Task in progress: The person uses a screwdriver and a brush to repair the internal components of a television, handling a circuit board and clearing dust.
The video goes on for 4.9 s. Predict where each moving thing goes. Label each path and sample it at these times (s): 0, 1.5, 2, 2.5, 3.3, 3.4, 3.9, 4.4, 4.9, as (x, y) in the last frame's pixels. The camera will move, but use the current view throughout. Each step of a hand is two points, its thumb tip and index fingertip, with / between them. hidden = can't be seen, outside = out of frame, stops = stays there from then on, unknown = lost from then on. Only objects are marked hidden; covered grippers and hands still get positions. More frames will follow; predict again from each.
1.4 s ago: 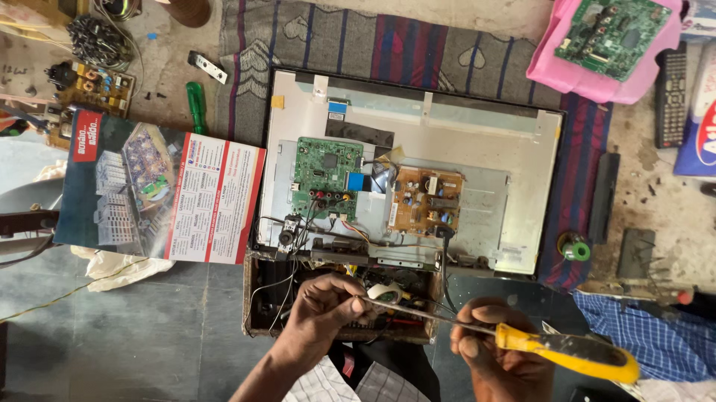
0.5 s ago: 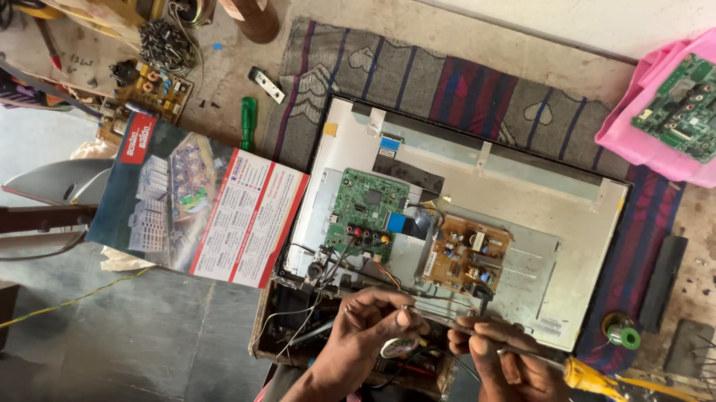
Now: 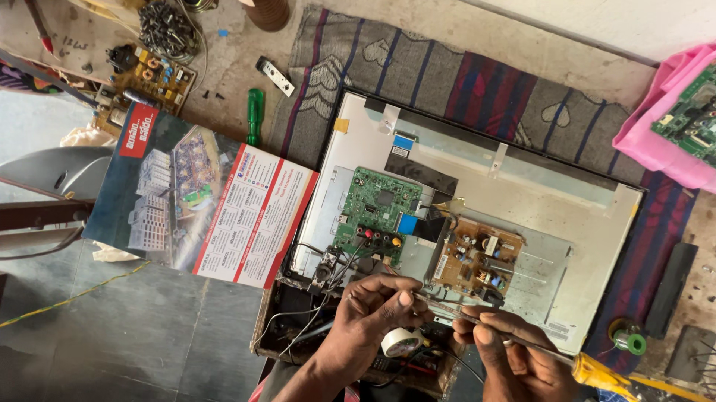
yellow-handled screwdriver: (590, 372) (524, 242) (517, 233) (499, 230) (487, 206) (487, 202) (442, 209) (418, 212) (422, 214)
small metal screw: (417, 294) (414, 202) (415, 202) (412, 203) hidden hidden hidden hidden hidden
left hand: (407, 294)/(416, 288) (378, 234)/(343, 191) (377, 234)/(343, 190) (378, 234)/(343, 191) (408, 222)/(404, 192) (414, 201)/(405, 193) (425, 204)/(421, 197) (336, 210)/(340, 198) (370, 212)/(379, 194)
right hand: (487, 330)/(491, 319) (436, 217)/(439, 204) (434, 212)/(435, 201) (425, 209)/(427, 200) (415, 190)/(431, 214) (413, 190)/(429, 203) (453, 241)/(456, 186) (427, 223)/(430, 185) (427, 202)/(447, 198)

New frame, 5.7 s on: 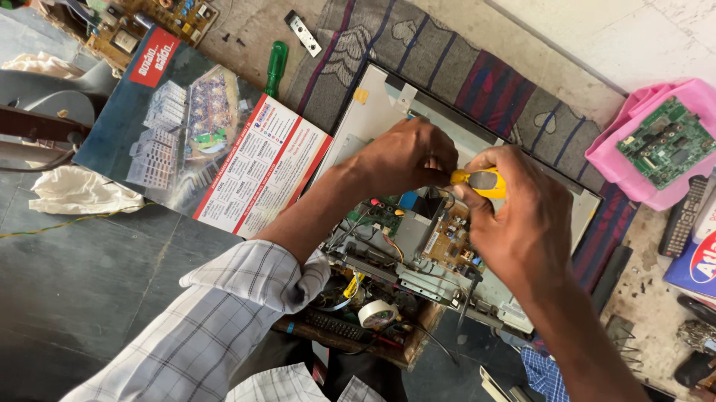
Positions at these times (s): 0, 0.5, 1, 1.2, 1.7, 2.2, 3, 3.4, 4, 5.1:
yellow-handled screwdriver: (475, 181) (478, 177) (519, 203) (602, 289) outside outside outside (648, 379) (589, 393) (554, 278)
small metal screw: hidden hidden hidden hidden hidden (712, 301) (609, 259) (552, 267) (471, 290) (416, 203)
left hand: (448, 183)/(446, 175) (449, 180)/(454, 174) (452, 183)/(461, 165) (458, 217)/(467, 215) (454, 289)/(465, 277) (455, 294)/(463, 289) (580, 248)/(573, 247) (559, 258)/(555, 260) (476, 281)/(477, 287) (392, 200)/(413, 208)
right hand: (454, 187)/(478, 168) (456, 183)/(486, 149) (489, 192)/(532, 183) (580, 280)/(639, 271) outside outside outside (650, 364)/(657, 364) (623, 347)/(638, 350) (561, 259)/(595, 258)

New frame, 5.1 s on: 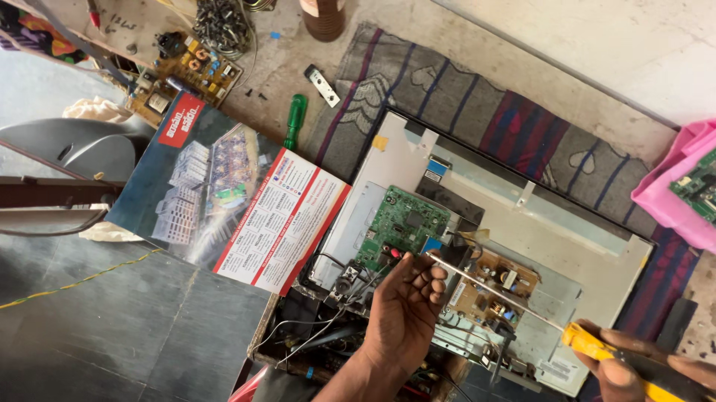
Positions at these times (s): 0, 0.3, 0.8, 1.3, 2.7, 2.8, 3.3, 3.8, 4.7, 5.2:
yellow-handled screwdriver: (587, 343) (553, 304) (489, 249) (466, 232) (427, 203) (423, 204) (431, 211) (435, 201) (429, 208) (436, 199)
small metal screw: (431, 256) (408, 232) (381, 204) (366, 200) hidden hidden hidden hidden hidden hidden
left hand: (406, 255)/(427, 263) (392, 241)/(412, 239) (385, 236)/(392, 230) (368, 227)/(369, 216) (418, 208)/(423, 205) (416, 211)/(427, 207) (419, 213)/(423, 209) (416, 208)/(418, 205) stops
right hand: (595, 322)/(634, 322) (558, 312)/(608, 308) (487, 252)/(537, 242) (461, 235)/(501, 220) (438, 213)/(454, 168) (445, 214)/(453, 187) (450, 213)/(478, 211) (473, 218)/(513, 225) (450, 218)/(474, 203) (467, 214)/(513, 217)

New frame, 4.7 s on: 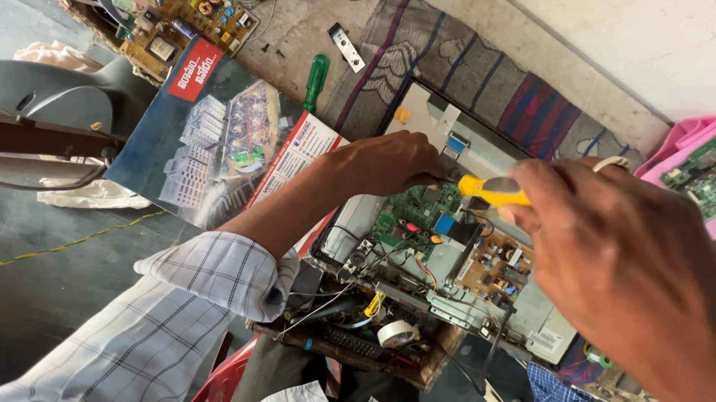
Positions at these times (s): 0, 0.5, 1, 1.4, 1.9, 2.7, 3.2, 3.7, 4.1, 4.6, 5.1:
yellow-handled screwdriver: (483, 189) (478, 179) (493, 181) (480, 177) (490, 178) (478, 184) (484, 179) (481, 184) (488, 177) (495, 178) (488, 180)
left hand: (440, 188)/(443, 182) (438, 182)/(438, 180) (434, 186)/(438, 181) (431, 185)/(436, 182) (428, 181)/(435, 175) (436, 187)/(439, 176) (441, 183)/(445, 180) (435, 182)/(440, 177) (435, 180)/(439, 178) (407, 158)/(423, 148) (391, 189)/(395, 159)
right hand: (511, 202)/(533, 188) (514, 198)/(561, 205) (500, 204)/(536, 185) (488, 191)/(509, 165) (460, 177)/(487, 150) (452, 192)/(494, 143) (458, 193)/(519, 141) (444, 193)/(512, 146) (449, 170)/(510, 121) (454, 167)/(512, 146) (453, 174)/(507, 163)

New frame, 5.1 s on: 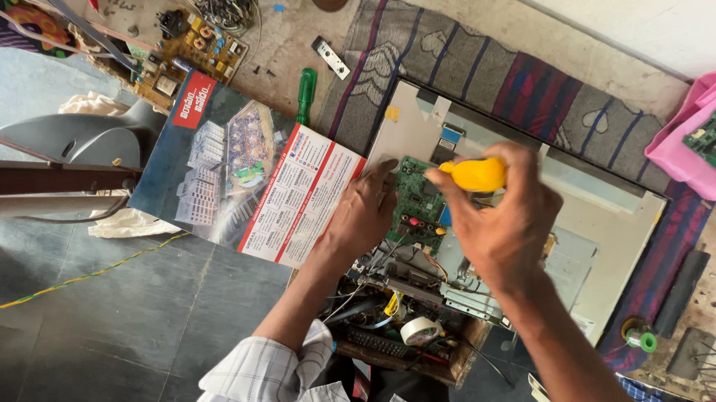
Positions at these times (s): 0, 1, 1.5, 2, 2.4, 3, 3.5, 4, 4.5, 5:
yellow-handled screwdriver: (470, 172) (460, 160) (684, 285) outside outside outside outside (524, 395) outside outside
small metal screw: hidden hidden hidden hidden outside (562, 315) (424, 308) (385, 303) (383, 315) (385, 307)
left hand: (390, 191)/(391, 162) (359, 231)/(366, 210) (357, 234)/(363, 207) (357, 225)/(362, 199) (402, 242)/(408, 220) (523, 327)/(510, 295) (428, 314)/(435, 304) (380, 302)/(382, 304) (372, 305)/(375, 307) (377, 310)/(381, 304)
right hand: (436, 170)/(484, 153) (429, 161)/(469, 136) (662, 281)/outside outside outside outside outside/(569, 401) outside/(552, 392) outside outside/(569, 387)

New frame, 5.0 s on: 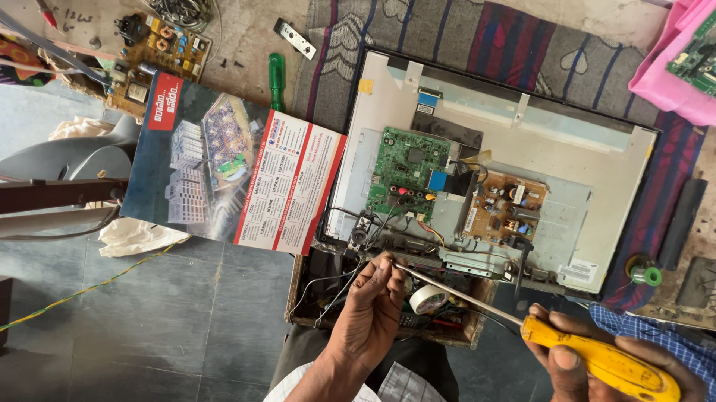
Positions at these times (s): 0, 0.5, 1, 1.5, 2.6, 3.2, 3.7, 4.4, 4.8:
yellow-handled screwdriver: (548, 336) (539, 323) (455, 265) (444, 259) (405, 235) (398, 225) (400, 230) (415, 218) (436, 228)
left hand: (384, 264)/(387, 258) (372, 254)/(399, 250) (350, 237)/(357, 191) (363, 238)/(342, 195) (410, 224)/(413, 218) (405, 217)/(409, 210) (397, 221)/(402, 211) (355, 264)/(342, 247) (361, 269)/(331, 242)
right hand: (626, 334)/(581, 313) (581, 349)/(584, 328) (443, 271)/(485, 257) (430, 263)/(467, 248) (431, 261)/(433, 225) (415, 239)/(426, 222) (436, 257)/(402, 232) (466, 232)/(422, 211) (444, 238)/(440, 222)

